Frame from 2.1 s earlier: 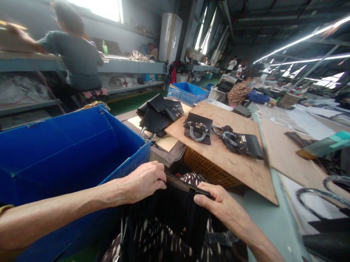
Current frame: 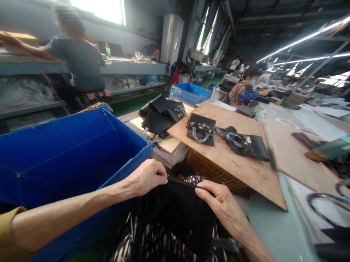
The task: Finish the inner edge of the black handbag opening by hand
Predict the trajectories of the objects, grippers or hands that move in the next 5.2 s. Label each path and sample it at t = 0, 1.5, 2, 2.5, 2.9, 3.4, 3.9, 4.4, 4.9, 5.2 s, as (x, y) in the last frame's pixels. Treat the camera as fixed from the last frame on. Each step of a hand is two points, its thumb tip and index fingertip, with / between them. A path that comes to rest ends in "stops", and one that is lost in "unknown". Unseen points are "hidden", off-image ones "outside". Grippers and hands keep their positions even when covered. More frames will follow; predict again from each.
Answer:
black handbag with wrapped handles: (174, 213) (174, 213) (173, 212) (173, 214) (167, 216) (155, 220) (156, 223) (156, 225) (159, 228) (160, 229)
left hand: (166, 181)/(166, 184) (166, 182)/(164, 185) (163, 181)/(160, 183) (164, 182)/(173, 178) (167, 185)/(174, 177) (146, 198)/(159, 190) (161, 201)/(162, 195) (161, 196)/(160, 196) (166, 195)/(158, 199) (167, 194)/(161, 199)
right hand: (197, 188)/(196, 197) (192, 192)/(192, 199) (192, 192)/(192, 199) (195, 191)/(193, 194) (179, 187)/(179, 192) (179, 193)/(181, 200) (183, 194)/(184, 200) (180, 195)/(178, 191) (176, 194)/(181, 202) (176, 193)/(174, 198)

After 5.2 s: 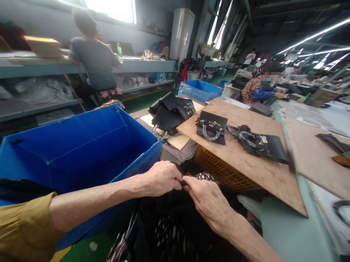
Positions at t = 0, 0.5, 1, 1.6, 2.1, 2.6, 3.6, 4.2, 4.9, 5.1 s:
black handbag with wrapped handles: (174, 217) (185, 211) (175, 210) (181, 212) (179, 215) (176, 215) (174, 216) (174, 216) (174, 219) (175, 220)
left hand: (180, 186)/(174, 190) (162, 201)/(173, 173) (164, 188)/(176, 180) (176, 178)/(173, 183) (177, 183)/(169, 185) (174, 190)/(175, 189) unknown
right hand: (188, 186)/(186, 191) (187, 182)/(190, 189) (191, 186)/(195, 193) (193, 182)/(197, 189) (185, 179)/(189, 185) (180, 182)/(183, 185) (174, 175)/(186, 182) (171, 177)/(186, 182) (171, 181)/(187, 184) (173, 181)/(187, 186)

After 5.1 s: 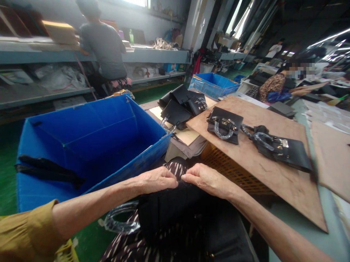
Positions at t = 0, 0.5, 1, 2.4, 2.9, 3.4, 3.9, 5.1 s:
black handbag with wrapped handles: (185, 218) (186, 221) (188, 224) (185, 223) (181, 221) (182, 223) (180, 221) (178, 225)
left hand: (177, 185)/(165, 188) (180, 187)/(168, 190) (180, 189)/(169, 192) (171, 192)/(168, 193) (167, 190)/(161, 196) (168, 188)/(161, 197) (161, 191)/(159, 195) (160, 192)/(161, 198)
right hand: (184, 178)/(199, 185) (187, 179)/(201, 190) (192, 189)/(193, 195) (182, 189)/(190, 195) (177, 186)/(178, 194) (172, 187)/(178, 196) (171, 186)/(181, 196) (163, 192)/(170, 199)

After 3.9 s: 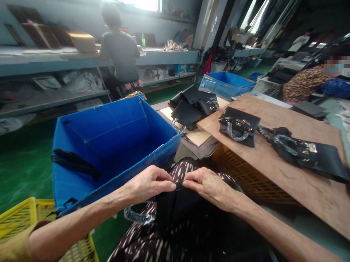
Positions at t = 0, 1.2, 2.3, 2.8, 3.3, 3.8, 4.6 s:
black handbag with wrapped handles: (194, 217) (193, 220) (196, 217) (199, 213) (193, 195) (178, 125) (209, 99)
left hand: (175, 187)/(173, 191) (174, 188)/(174, 194) (167, 189)/(166, 199) (168, 189)/(169, 202) (176, 210)/(178, 190) (178, 111)/(177, 121) (209, 131)/(206, 135)
right hand: (184, 183)/(194, 193) (176, 188)/(183, 195) (195, 183)/(207, 190) (223, 188)/(219, 191) (219, 179)/(217, 184) (254, 157)/(239, 160) (234, 124)/(235, 127)

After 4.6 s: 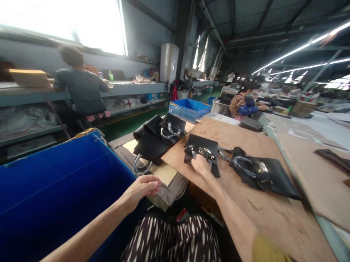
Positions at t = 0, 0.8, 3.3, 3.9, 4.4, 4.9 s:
black handbag with wrapped handles: (202, 153) outside hidden outside outside outside
left hand: (160, 182)/(160, 184) outside unknown
right hand: (192, 158)/(193, 161) outside unknown

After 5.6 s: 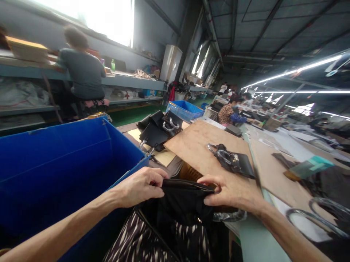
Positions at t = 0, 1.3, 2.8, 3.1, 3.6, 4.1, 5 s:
black handbag with wrapped handles: (180, 215) (186, 237) (181, 238) (181, 240) (180, 239) (181, 240) (180, 242)
left hand: (162, 195)/(153, 197) (173, 209)/(166, 213) (173, 206)/(168, 213) (172, 207)/(168, 215) (175, 209)/(168, 217) (171, 208)/(163, 212) (168, 208)/(164, 211)
right hand: (206, 205)/(198, 189) (206, 214)/(205, 217) (197, 207)/(193, 207) (189, 210)/(190, 209) (188, 206)/(191, 213) (189, 206)/(191, 213) (180, 205)/(178, 211)

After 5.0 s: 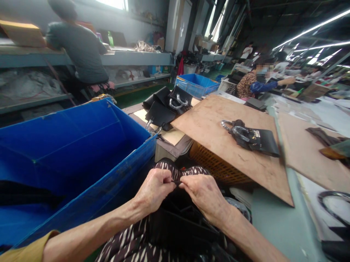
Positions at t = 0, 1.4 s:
left hand: (171, 186)/(166, 190) (164, 189)/(165, 195)
right hand: (184, 184)/(183, 189) (174, 186)/(179, 195)

